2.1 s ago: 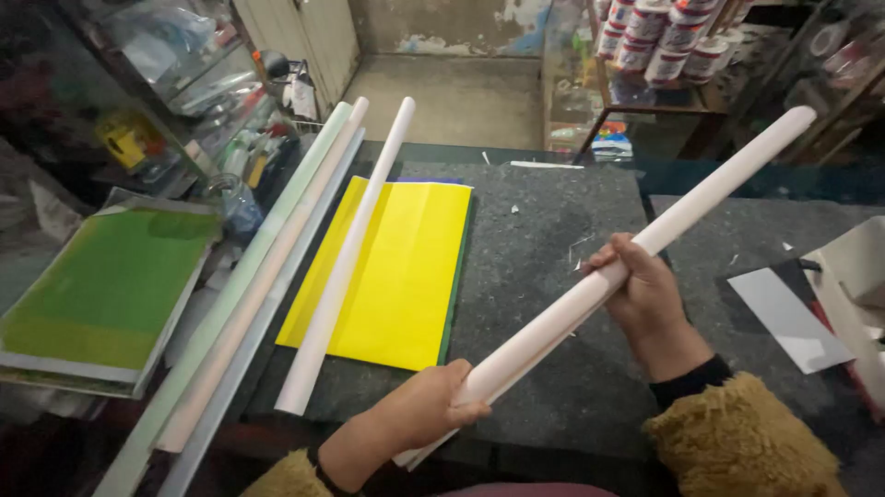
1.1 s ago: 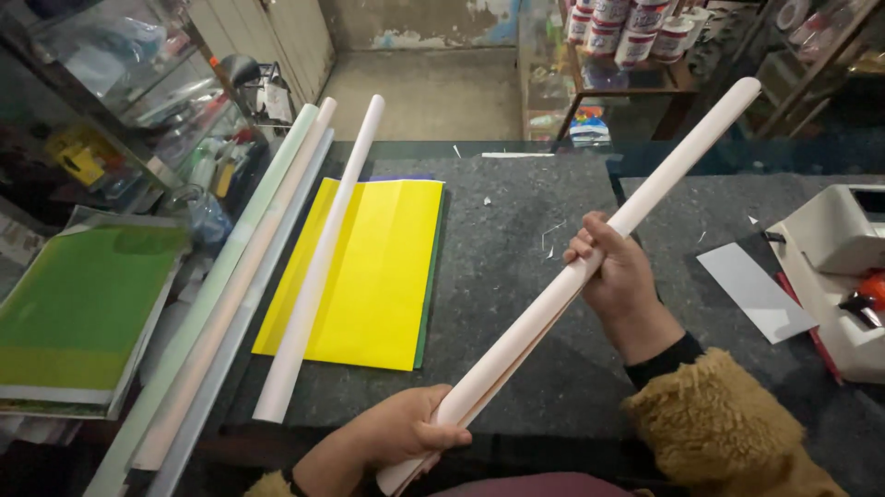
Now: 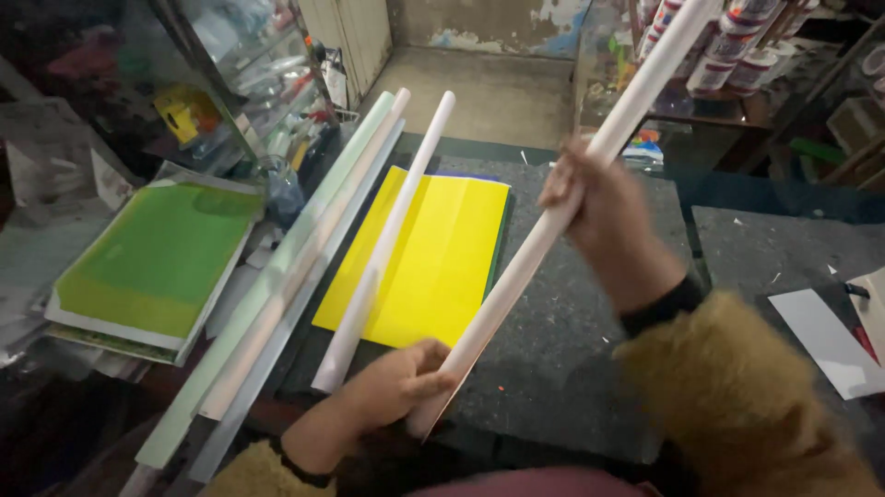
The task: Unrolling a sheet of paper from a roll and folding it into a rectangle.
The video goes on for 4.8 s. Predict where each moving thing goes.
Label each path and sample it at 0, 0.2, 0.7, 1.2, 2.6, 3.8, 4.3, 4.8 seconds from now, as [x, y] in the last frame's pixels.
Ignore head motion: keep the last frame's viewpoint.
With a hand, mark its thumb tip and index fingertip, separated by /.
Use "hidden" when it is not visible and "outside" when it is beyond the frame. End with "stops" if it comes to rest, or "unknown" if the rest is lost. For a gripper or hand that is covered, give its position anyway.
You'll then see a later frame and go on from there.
peach paper sheet with white back: [570, 204] [647, 110] [525, 251] [571, 262] [593, 270] [600, 261] [605, 241] [605, 245]
left hand: [452, 378]/[456, 369] [429, 328]/[423, 307] [478, 278]/[462, 257] [479, 321]/[466, 312] [478, 348]/[465, 341] [435, 334]/[424, 329] [411, 336]/[400, 332] [416, 315]/[408, 317]
right hand: [581, 147]/[566, 152] [622, 27]/[626, 35] [503, 254]/[508, 253] [525, 285]/[532, 283] [552, 296]/[552, 290] [569, 270]/[569, 266] [589, 249]/[588, 245] [580, 255]/[580, 252]

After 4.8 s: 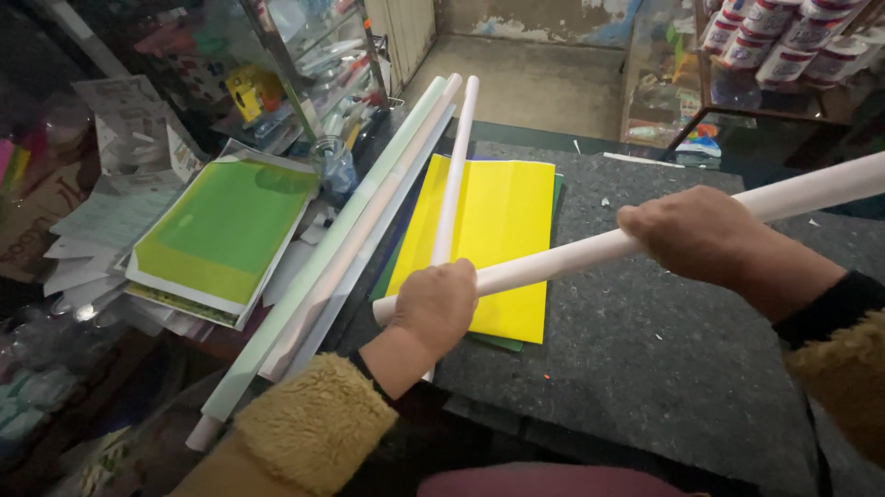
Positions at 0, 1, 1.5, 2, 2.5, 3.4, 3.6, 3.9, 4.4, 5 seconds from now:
peach paper sheet with white back: [671, 228] [701, 229] [695, 240] [695, 246] [698, 241] [734, 128] [713, 154] [654, 189] [677, 203] [619, 241]
pale lilac paper roll: [448, 218] [448, 218] [448, 218] [448, 218] [448, 218] [448, 218] [448, 218] [448, 218] [422, 206] [455, 203]
left hand: [468, 286]/[460, 288] [434, 275]/[431, 260] [467, 259]/[465, 262] [435, 290]/[425, 286] [466, 281]/[462, 271] [325, 207]/[334, 189] [373, 215]/[326, 192] [501, 301]/[484, 272] [439, 289]/[426, 268] [568, 260]/[545, 239]
right hand: [642, 236]/[642, 234] [717, 228]/[710, 229] [687, 252]/[669, 240] [720, 247]/[709, 241] [713, 244]/[704, 240] [702, 180]/[737, 150] [659, 139]/[683, 136] [645, 128]/[632, 148] [699, 147]/[671, 161] [687, 178]/[675, 184]

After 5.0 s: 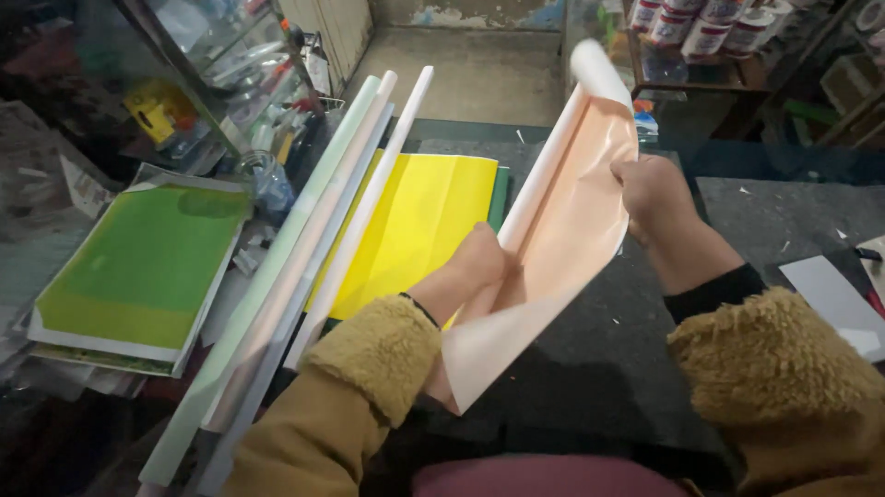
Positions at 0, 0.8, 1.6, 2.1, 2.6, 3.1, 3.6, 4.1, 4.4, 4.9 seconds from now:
peach paper sheet with white back: [560, 228] [574, 224] [627, 210] [590, 221] [569, 224] [569, 211] [562, 263] [616, 268] [630, 265] [606, 280]
left hand: [514, 252]/[490, 233] [528, 238]/[512, 195] [566, 167]/[612, 197] [571, 181]/[617, 195] [589, 160]/[628, 164] [490, 134]/[515, 133] [437, 183]/[433, 175] [421, 192]/[414, 183] [431, 196]/[422, 187] [436, 208]/[414, 192]
right hand: [615, 158]/[606, 165] [606, 208]/[624, 160] [719, 49]/[674, 45] [658, 82]/[622, 86] [623, 91]/[591, 91] [660, 97]/[622, 97] [694, 184]/[681, 174] [819, 206]/[833, 200] [809, 194]/[845, 174] [741, 214]/[778, 195]

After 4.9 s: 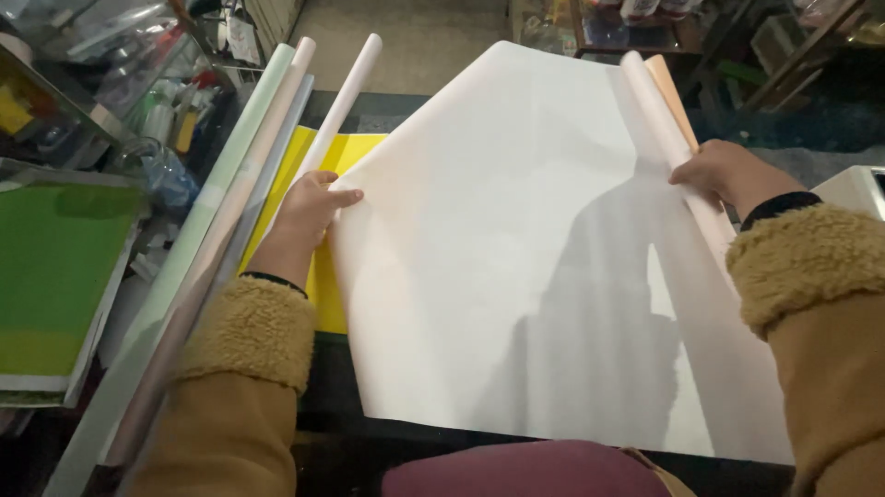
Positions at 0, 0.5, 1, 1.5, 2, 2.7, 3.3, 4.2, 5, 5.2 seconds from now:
peach paper sheet with white back: [546, 255] [534, 260] [523, 260] [524, 243] [525, 217] [528, 216] [520, 208] [524, 203] stops
left hand: [363, 193]/[339, 176] [368, 205]/[354, 189] [380, 227]/[368, 206] [406, 239]/[354, 200] [540, 362]/[478, 276] [467, 226]/[466, 187] [444, 159]/[449, 151] [483, 177]/[484, 174] [510, 221]/[513, 214] [509, 212]/[514, 208]
right hand: [672, 179]/[705, 158] [625, 220]/[641, 166] [551, 194]/[561, 159] [540, 172]/[522, 140] [511, 148]/[479, 111] [529, 215]/[516, 177] [583, 224]/[582, 196] [598, 242]/[597, 205] [625, 275]/[611, 243] [651, 291]/[645, 257]

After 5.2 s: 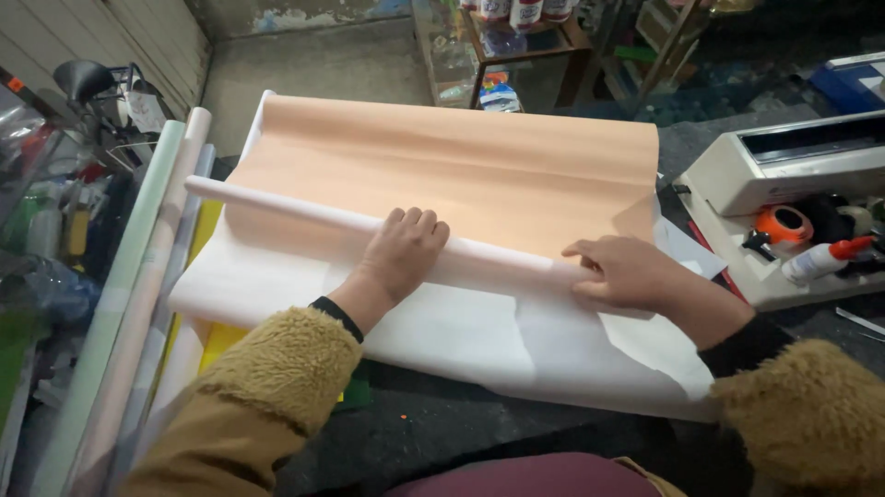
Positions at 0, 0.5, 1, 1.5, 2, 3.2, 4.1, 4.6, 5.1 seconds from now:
left hand: [428, 243]/[433, 238] [472, 252]/[475, 249] [496, 241]/[500, 237] [510, 264]/[511, 265] [552, 302]/[544, 304] [573, 378]/[592, 355] [515, 385]/[540, 359] [417, 396]/[418, 352] [548, 389]/[524, 364]
right hand: [581, 291]/[570, 256] [611, 300]/[605, 275] [618, 284]/[617, 269] [618, 303]/[615, 273] [682, 340]/[708, 308] [710, 336]/[717, 325] [702, 342]/[706, 351] [704, 341]/[707, 345] [715, 334]/[716, 340]

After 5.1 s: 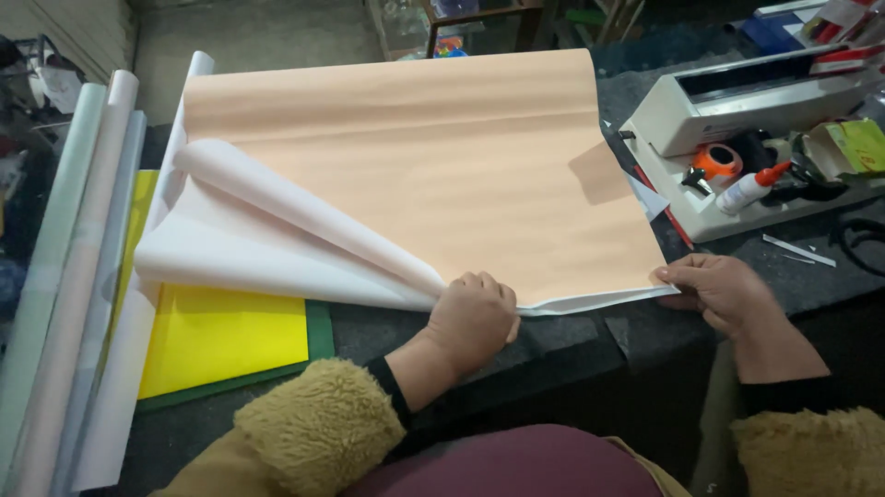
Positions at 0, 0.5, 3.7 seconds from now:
left hand: [514, 321]/[491, 300] [352, 305]/[360, 275] [154, 357]/[150, 366]

